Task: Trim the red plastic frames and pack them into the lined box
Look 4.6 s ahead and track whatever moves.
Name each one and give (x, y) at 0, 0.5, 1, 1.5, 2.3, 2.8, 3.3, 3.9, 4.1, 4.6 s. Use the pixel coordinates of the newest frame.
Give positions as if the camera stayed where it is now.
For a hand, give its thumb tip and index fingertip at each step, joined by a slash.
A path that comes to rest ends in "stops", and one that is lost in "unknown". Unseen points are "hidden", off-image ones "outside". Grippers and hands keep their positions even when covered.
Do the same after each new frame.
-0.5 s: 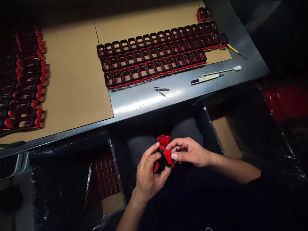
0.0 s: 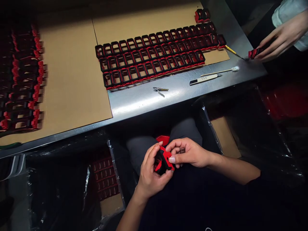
metal nail clipper: (160, 90) (160, 90) (160, 90) (160, 90) (160, 90) (160, 90) (171, 132) (170, 148) (169, 148) (174, 145)
red and black plastic frame: (166, 159) (167, 161) (169, 159) (170, 158) (167, 156) (157, 155) (160, 157) (163, 156) stops
red and black plastic frame: (159, 166) (158, 169) (159, 167) (161, 166) (159, 165) (152, 165) (155, 165) (158, 163) (158, 163) (156, 164)
left hand: (169, 165)/(159, 145) (167, 164)/(150, 157) (174, 169)/(149, 143) (172, 166)/(154, 142) (167, 164)/(163, 145) (162, 160)/(150, 145) (166, 161)/(154, 146) (169, 159)/(158, 143) (168, 158)/(158, 143) (165, 162)/(155, 146)
right hand: (169, 161)/(165, 154) (173, 157)/(168, 157) (175, 156)/(168, 156) (174, 151)/(166, 151) (164, 150)/(161, 151) (158, 97)/(162, 85) (170, 128)/(167, 129) (173, 148)/(170, 149) (172, 149)/(170, 150) (176, 145)/(174, 148)

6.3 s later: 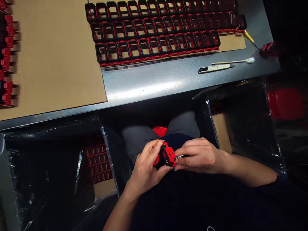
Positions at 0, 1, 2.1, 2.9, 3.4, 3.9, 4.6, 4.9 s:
metal nail clipper: (179, 158) (171, 89) (164, 74) stops
red and black plastic frame: (167, 155) (155, 158) (159, 159) (162, 160) (162, 161) stops
red and black plastic frame: (158, 161) (150, 167) (152, 166) (154, 168) (155, 169) stops
left hand: (169, 161)/(165, 138) (168, 165)/(147, 147) (162, 159)/(152, 153) (164, 160)/(157, 153) (164, 161)/(160, 155) stops
right hand: (177, 169)/(180, 165) (167, 93)/(173, 89) (163, 155)/(161, 156) (167, 157)/(162, 159) (167, 160)/(162, 160) stops

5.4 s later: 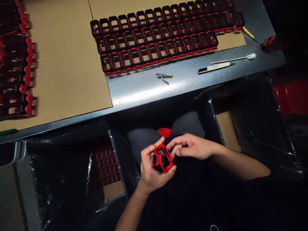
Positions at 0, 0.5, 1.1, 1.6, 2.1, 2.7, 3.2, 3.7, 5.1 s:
red and black plastic frame: (164, 158) (160, 155) hidden hidden hidden hidden hidden hidden (127, 195)
red and black plastic frame: (157, 166) (158, 164) (157, 161) (157, 159) (157, 158) (160, 159) (158, 159) (157, 160) hidden
left hand: (175, 167)/(157, 147) (177, 168)/(157, 146) (176, 168)/(156, 143) (175, 163)/(155, 142) (174, 162)/(155, 141) (174, 161)/(160, 144) (173, 158)/(159, 143) (166, 159)/(155, 142) (141, 176)/(139, 176)
right hand: (176, 155)/(165, 152) (172, 160)/(164, 157) (172, 162)/(164, 155) (171, 166)/(163, 153) (170, 160)/(164, 151) (172, 133)/(167, 149) (172, 164)/(165, 154) (171, 150)/(163, 147) (155, 151)/(157, 143)

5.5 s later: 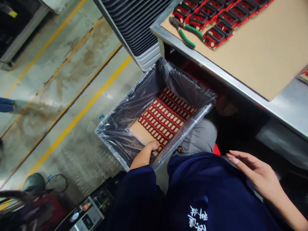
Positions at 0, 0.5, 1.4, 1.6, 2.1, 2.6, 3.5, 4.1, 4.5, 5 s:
red and black plastic frame: hidden hidden (295, 179) (287, 182) (279, 179) (279, 180) (290, 186) (288, 184) stops
right hand: (232, 160)/(229, 154) (233, 160)/(227, 154) (294, 197)/(289, 185) (284, 196)/(283, 186) (275, 195)/(272, 180) (271, 194)/(272, 180) (287, 207)/outside (281, 202)/(290, 175) (278, 200)/(280, 171) (272, 198)/(290, 174)

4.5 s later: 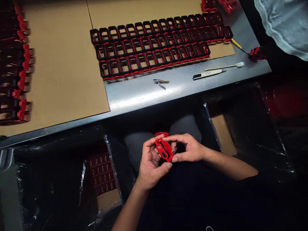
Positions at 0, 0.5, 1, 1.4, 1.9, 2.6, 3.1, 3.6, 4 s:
red and black plastic frame: (164, 150) (163, 149) (162, 147) (162, 147) (158, 145) (12, 101) outside outside outside
left hand: (171, 164)/(158, 141) (169, 164)/(156, 140) (166, 161)/(156, 138) (165, 160)/(156, 138) (158, 159)/(148, 137) (66, 102)/(49, 103) (60, 30)/(44, 23) (68, 27)/(57, 17) (55, 15)/(43, 6)
right hand: (171, 163)/(162, 141) (170, 165)/(163, 140) (168, 161)/(162, 137) (168, 161)/(162, 138) (168, 156)/(163, 139) (169, 142)/(164, 137) (181, 115)/(178, 111) (181, 88)/(178, 84) (178, 89)/(176, 85)

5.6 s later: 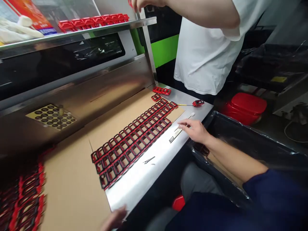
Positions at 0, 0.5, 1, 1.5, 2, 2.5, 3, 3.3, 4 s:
pair of red and black plastic frames: (165, 123) (166, 123) (175, 197) outside outside outside outside outside outside
right hand: (177, 127)/(174, 126) (166, 128)/(162, 123) (185, 203)/(178, 197) (186, 225)/(174, 218) outside/(167, 230) (182, 227)/(170, 217) outside/(176, 226) outside/(176, 226) outside/(180, 227)

